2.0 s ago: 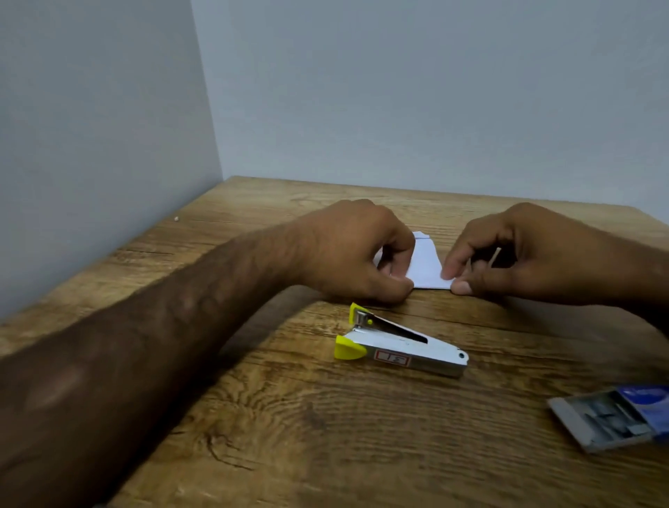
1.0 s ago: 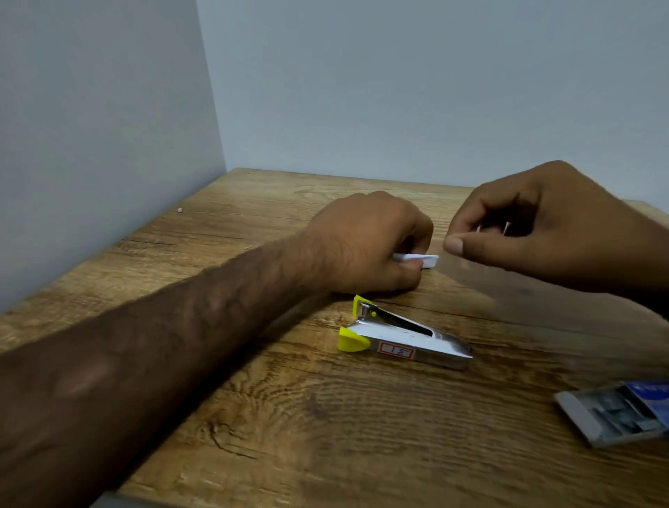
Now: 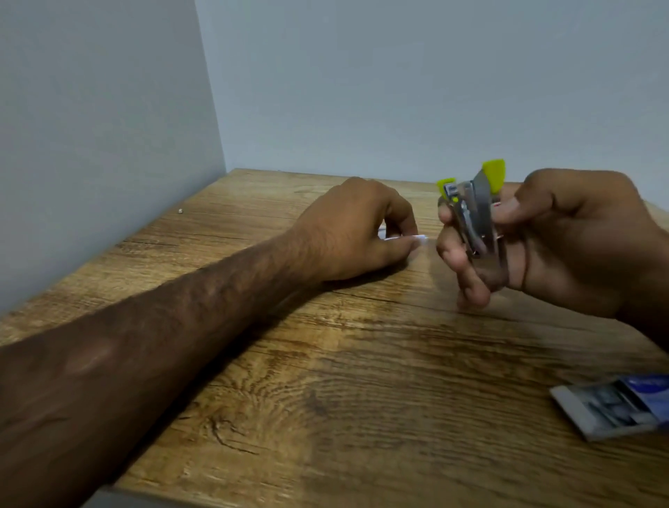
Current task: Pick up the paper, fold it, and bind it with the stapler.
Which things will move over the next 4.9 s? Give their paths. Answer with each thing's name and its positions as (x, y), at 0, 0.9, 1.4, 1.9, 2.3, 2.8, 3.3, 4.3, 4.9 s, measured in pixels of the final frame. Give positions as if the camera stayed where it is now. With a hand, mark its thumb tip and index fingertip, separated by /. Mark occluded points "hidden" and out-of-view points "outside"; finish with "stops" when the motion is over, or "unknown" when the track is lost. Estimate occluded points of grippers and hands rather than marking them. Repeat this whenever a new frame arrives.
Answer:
folded white paper: (392, 235) (416, 231) (411, 229) (411, 225) (411, 222) (407, 193) (404, 184) (403, 160) (414, 171)
silver stapler with yellow tips: (478, 223) (475, 260) (473, 256) (475, 256) (480, 257) (483, 247) (481, 249) (499, 234) (415, 357)
left hand: (420, 239)/(411, 242) (427, 236)/(429, 234) (429, 234)/(427, 232) (425, 229)/(420, 229) (430, 229)/(429, 215) (407, 192)/(409, 196) (413, 196)/(388, 165) (389, 193)/(400, 194) (402, 192)/(407, 195)
right hand: (505, 214)/(444, 232) (442, 204)/(426, 266) (442, 199)/(418, 255) (441, 197)/(423, 254) (443, 200)/(445, 251) (454, 187)/(438, 227) (451, 188)/(442, 227) (471, 177)/(448, 221) (388, 401)/(386, 352)

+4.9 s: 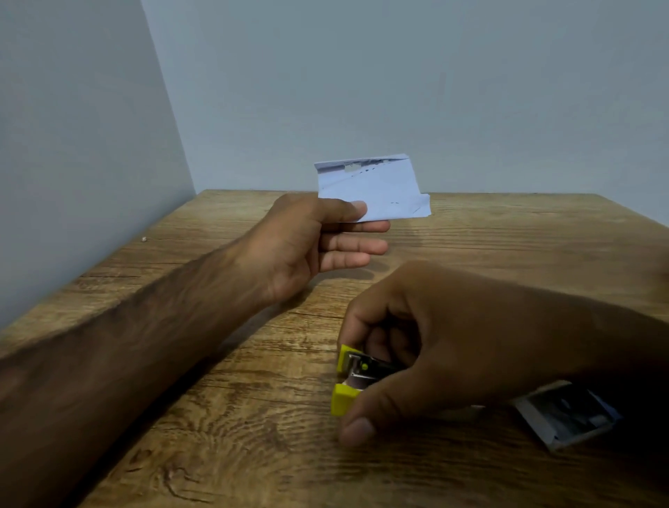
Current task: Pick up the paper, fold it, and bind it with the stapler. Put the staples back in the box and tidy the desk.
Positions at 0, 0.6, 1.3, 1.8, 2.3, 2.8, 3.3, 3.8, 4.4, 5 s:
folded white paper: (371, 189) (384, 195) (588, 215) (609, 217) (596, 196) (598, 195) (595, 206) stops
silver stapler with yellow tips: (382, 377) (385, 396) stops
blue staple box: (573, 413) (573, 413) (573, 413) (573, 413) (573, 413) (573, 413) (573, 413) (573, 413) (561, 378) (571, 382)
left hand: (364, 209)/(370, 211) (383, 224)/(390, 223) (538, 201)/(533, 211) (589, 222)/(564, 238) (581, 213)/(563, 210) (575, 222)/(554, 206) (548, 271)/(510, 290) (608, 471)/(545, 387) (553, 428)/(540, 381) (554, 424)/(546, 380)
right hand: (346, 433)/(349, 378) (399, 255)/(390, 222) (655, 204)/(615, 205) (646, 233)/(609, 225) (603, 217)/(599, 221) (604, 223)/(592, 209) (590, 248)/(577, 240) outside outside outside

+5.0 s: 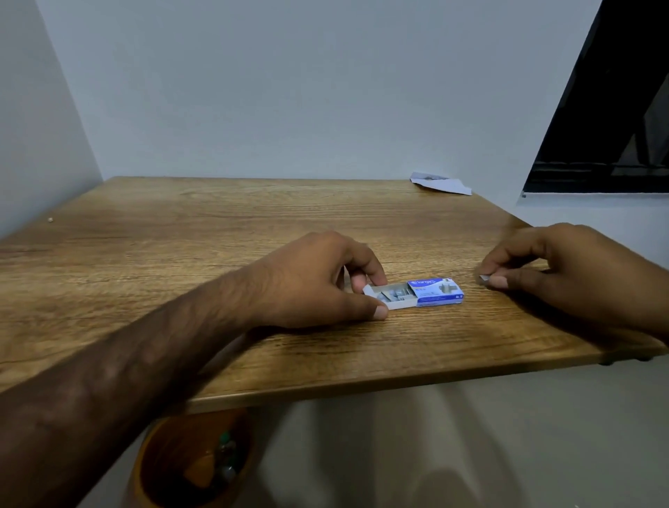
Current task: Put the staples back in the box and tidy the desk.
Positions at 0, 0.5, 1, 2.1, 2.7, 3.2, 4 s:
silver stapler with yellow tips: (276, 308) (276, 308) (276, 308) (276, 308) (296, 304) (292, 304) (298, 312)
blue staple box: (414, 293) (408, 296) (417, 295) (419, 297) (346, 276) (311, 290) (307, 296)
small strip of staples: (485, 279) (395, 286) hidden hidden hidden hidden hidden
left hand: (389, 306)/(390, 285) (388, 306)/(387, 285) (388, 310)/(383, 274) (402, 302)/(392, 295) (291, 321)/(293, 265) (293, 313)/(296, 266) (288, 322)/(293, 281)
right hand: (488, 282)/(480, 277) (399, 285)/(391, 285) (445, 310)/(420, 274) (417, 315)/(407, 292) (342, 292)/(336, 270) (302, 306)/(301, 277) (322, 323)/(316, 288)

